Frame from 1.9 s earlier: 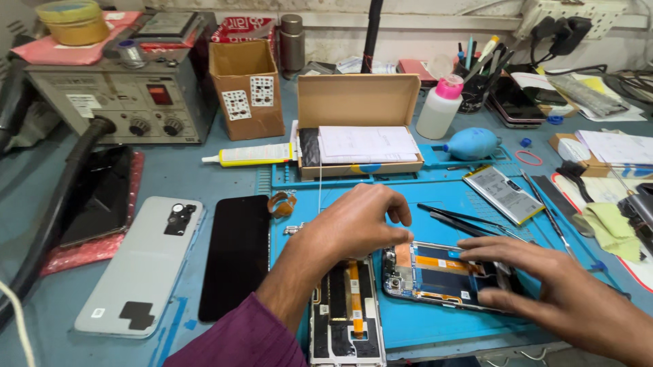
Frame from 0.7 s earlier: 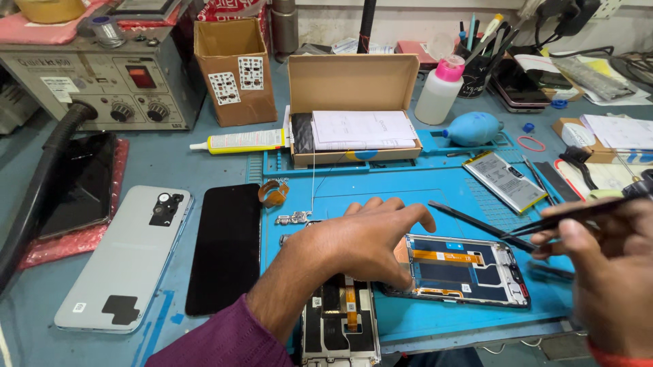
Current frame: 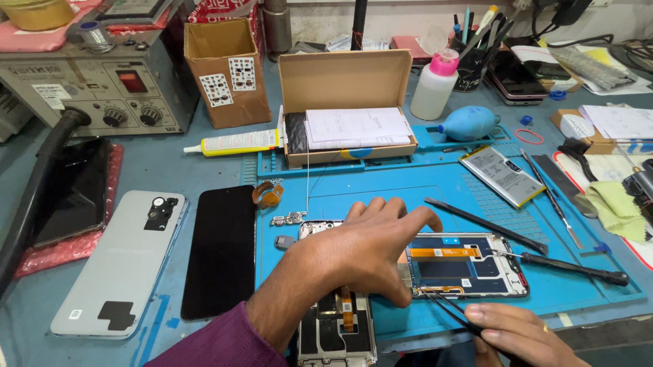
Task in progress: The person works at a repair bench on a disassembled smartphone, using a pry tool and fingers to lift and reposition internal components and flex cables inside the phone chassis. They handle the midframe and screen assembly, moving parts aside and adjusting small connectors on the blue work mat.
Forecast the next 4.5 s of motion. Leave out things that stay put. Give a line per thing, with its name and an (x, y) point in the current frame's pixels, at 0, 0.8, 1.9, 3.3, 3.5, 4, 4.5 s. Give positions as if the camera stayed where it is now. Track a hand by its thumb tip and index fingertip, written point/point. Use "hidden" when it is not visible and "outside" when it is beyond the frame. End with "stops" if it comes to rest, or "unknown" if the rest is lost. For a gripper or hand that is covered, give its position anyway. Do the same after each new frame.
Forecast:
black-edged phone chassis with orange flex cable: (456, 265) (452, 267) (446, 271) (448, 280) stops
black tweezers: (480, 331) (585, 272) (613, 202) outside outside outside outside
black-handled screwdriver: (571, 268) (568, 275) (599, 202) (617, 229) stops
left hand: (399, 306)/(436, 230) (393, 304)/(428, 233) (387, 304)/(424, 239) (399, 306)/(426, 229) stops
right hand: (494, 354)/(491, 331) (552, 283)/(560, 264) (582, 223)/(596, 222) (468, 352)/(478, 340) (464, 354)/(473, 340) (465, 358)/(467, 347) (465, 363)/(466, 347)

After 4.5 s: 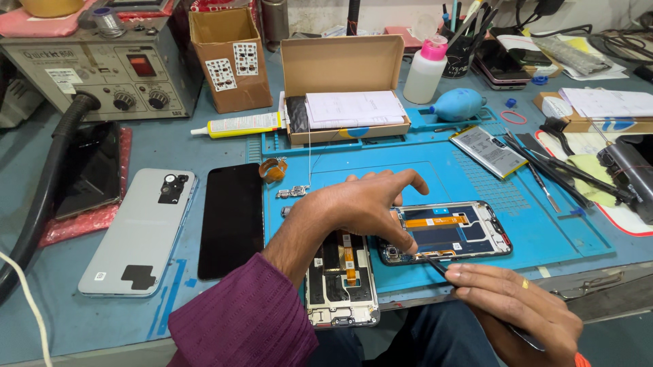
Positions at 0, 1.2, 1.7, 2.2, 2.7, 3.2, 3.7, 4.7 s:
black tweezers: (483, 304) (480, 302) (485, 302) (471, 303) (468, 303) (483, 296) (518, 282) (540, 243)
left hand: (407, 257)/(421, 192) (402, 258)/(424, 191) (412, 250)/(425, 190) (414, 251)/(424, 190) (412, 251)/(426, 191) (413, 250)/(428, 192) (413, 248)/(430, 191) (417, 244)/(437, 191)
right hand: (460, 299)/(461, 281) (457, 299)/(460, 284) (469, 294)/(471, 285) (465, 311)/(453, 289) (455, 299)/(451, 290) (469, 294)/(468, 282) (492, 277)/(516, 271) (507, 227)/(530, 225)

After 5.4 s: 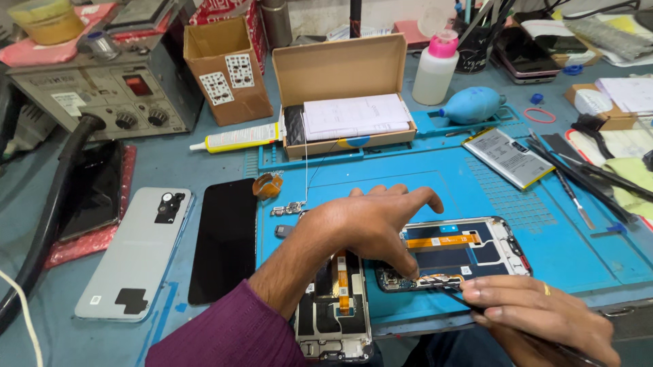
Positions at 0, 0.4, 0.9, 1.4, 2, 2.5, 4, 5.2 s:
black tweezers: (510, 322) (498, 324) (499, 324) (498, 322) (499, 323) (500, 322) (495, 325) (489, 327)
right hand: (473, 317)/(490, 303) (469, 322)/(474, 306) (469, 323)/(476, 310) (465, 320)/(474, 306) (466, 320)/(477, 307) (465, 320)/(477, 306) (465, 326)/(478, 312) (466, 329)/(477, 315)

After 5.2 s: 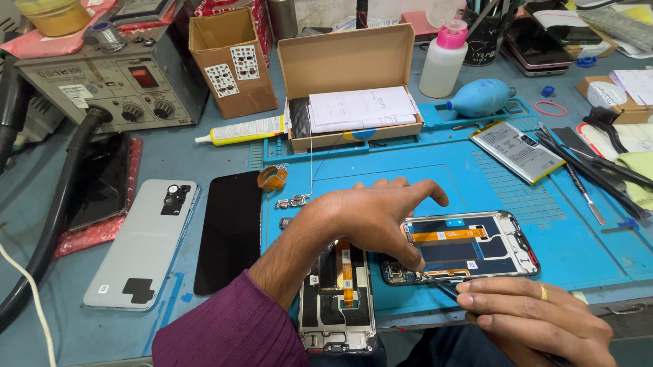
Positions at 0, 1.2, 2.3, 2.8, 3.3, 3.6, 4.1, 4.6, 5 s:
black tweezers: (495, 321) (492, 317) (498, 321) (522, 321) (531, 320) (531, 315) (537, 303) stops
right hand: (472, 323)/(483, 309) (471, 318)/(478, 307) (466, 316)/(479, 304) (476, 316)/(497, 301) (480, 316)/(505, 300) (490, 306)/(519, 295) (501, 296)/(525, 283) stops

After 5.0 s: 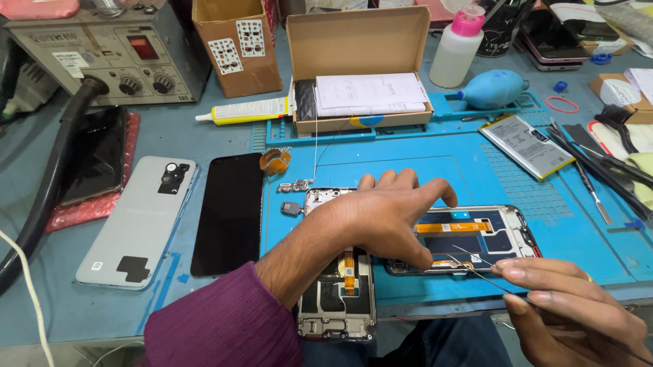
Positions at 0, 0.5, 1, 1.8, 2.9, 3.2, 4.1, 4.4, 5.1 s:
black-edged phone chassis with orange flex cable: (462, 240) (461, 241) (471, 246) (476, 218) (476, 219) (477, 219) (475, 218) (471, 217) (464, 221)
black tweezers: (541, 302) (546, 293) (589, 251) (560, 253) (549, 250) (551, 251) (591, 253) (651, 247) (569, 195)
left hand: (419, 269)/(448, 205) (416, 269)/(452, 204) (420, 285)/(482, 200) (418, 239)/(506, 179) (416, 241)/(500, 186) (416, 240)/(502, 181) (427, 244)/(488, 181) (425, 243)/(478, 182) (418, 238)/(453, 191)
right hand: (510, 291)/(538, 284) (520, 285)/(555, 274) (578, 249)/(584, 242) (543, 252)/(550, 242) (534, 253)/(541, 240) (534, 253)/(541, 240) (557, 249)/(564, 237) (609, 258)/(606, 216) (579, 194)/(588, 184)

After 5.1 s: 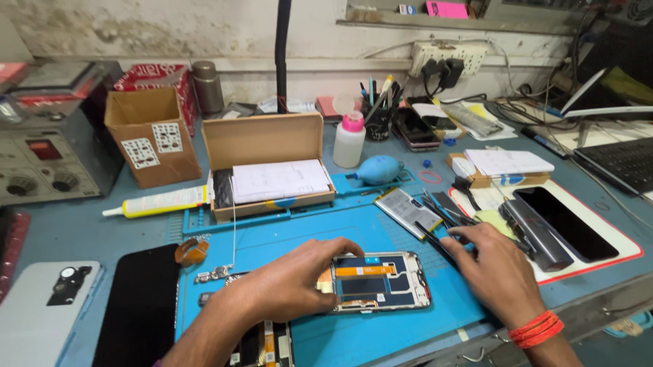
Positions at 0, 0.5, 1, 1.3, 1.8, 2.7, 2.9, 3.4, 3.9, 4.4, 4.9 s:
black-edged phone chassis with orange flex cable: (369, 282) (369, 287) (368, 293) (365, 292) stops
black plastic pry tool: (447, 217) (462, 216) (457, 256) (410, 299) (400, 292) (390, 296) (388, 296) (390, 296) (416, 288) stops
left hand: (333, 305)/(358, 257) (334, 327)/(356, 260) (332, 312)/(352, 256) (329, 313)/(350, 260) (328, 319)/(349, 261) (331, 324)/(350, 264) (331, 324)/(351, 266) (332, 318)/(349, 269) (342, 318)/(352, 266) stops
right hand: (450, 245)/(456, 236) (472, 233)/(476, 225) (463, 254)/(455, 239) (416, 299)/(406, 291) (396, 305)/(402, 286) (386, 307)/(393, 288) (385, 309)/(392, 290) (385, 309)/(391, 290) (420, 296)/(429, 275) (423, 301)/(432, 282) (416, 305)/(424, 285)

